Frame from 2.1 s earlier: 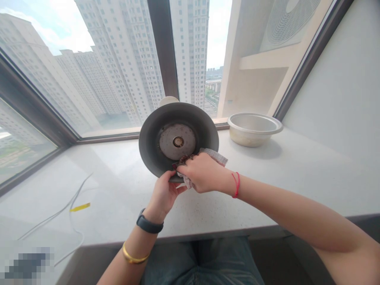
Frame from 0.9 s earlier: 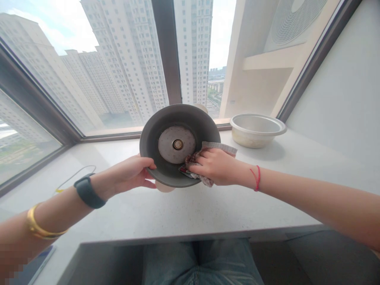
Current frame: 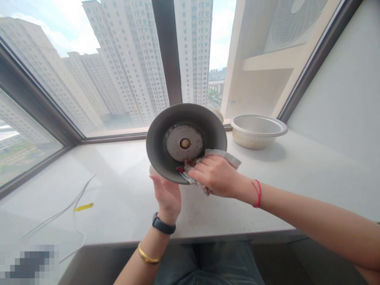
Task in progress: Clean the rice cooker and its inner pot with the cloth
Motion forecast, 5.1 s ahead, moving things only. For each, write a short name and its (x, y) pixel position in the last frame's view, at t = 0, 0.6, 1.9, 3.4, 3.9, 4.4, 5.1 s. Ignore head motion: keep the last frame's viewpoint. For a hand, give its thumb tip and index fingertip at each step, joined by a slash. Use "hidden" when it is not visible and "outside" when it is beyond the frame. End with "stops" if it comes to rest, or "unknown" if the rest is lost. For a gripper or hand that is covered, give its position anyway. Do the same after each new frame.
pink checked cloth: (211, 165) (195, 178) (170, 144) (230, 165) (223, 147) (220, 144) (220, 144)
left hand: (155, 169)/(168, 158) (164, 156)/(164, 146) (166, 159)/(154, 134) (167, 133)/(160, 129) (168, 137)/(158, 140) (160, 135)/(158, 139) (161, 131)/(166, 137)
right hand: (199, 178)/(193, 174) (193, 185)/(179, 174) (170, 151)/(163, 144) (228, 161)/(233, 153) (218, 145)/(223, 136) (215, 145)/(222, 134) (209, 155)/(218, 139)

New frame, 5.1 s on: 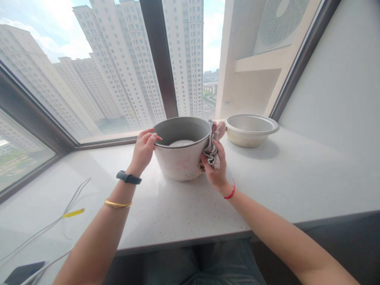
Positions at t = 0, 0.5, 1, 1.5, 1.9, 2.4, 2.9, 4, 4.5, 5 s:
white rice cooker body: (182, 148) (184, 142) (184, 142) (183, 144) (181, 144) (185, 138) (194, 138) (192, 139) (191, 143) (183, 146)
pink checked cloth: (214, 145) (189, 158) (202, 148) (214, 139) (211, 143) (197, 166) (188, 157) (183, 158) (193, 176) (253, 165)
left hand: (155, 135)/(161, 140) (157, 139)/(159, 146) (156, 139)/(158, 146) (183, 147)/(175, 145) (169, 157)/(172, 138) (201, 160)/(192, 148) (175, 121)/(176, 134) (186, 139)/(184, 146) (185, 141)/(183, 148) (170, 140)/(170, 129)
right hand: (204, 156)/(212, 140) (183, 188)/(170, 173) unknown

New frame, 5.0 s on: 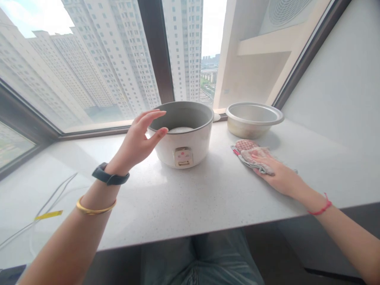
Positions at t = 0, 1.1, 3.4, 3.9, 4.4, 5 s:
white rice cooker body: (182, 136) (182, 136) (247, 114) (258, 111) stops
pink checked cloth: (254, 157) (283, 174) (283, 174) (283, 174) (283, 174) (269, 153)
metal inner pot: (254, 120) (266, 97) (250, 93) (261, 91) stops
left hand: (165, 129)/(165, 116) (146, 149)/(139, 141) (217, 97)/(211, 96) (236, 95)/(230, 98) (212, 129)/(211, 129) (169, 158)/(170, 155)
right hand: (259, 169)/(253, 156) (299, 97)/(312, 96) (288, 85)/(284, 87) unknown

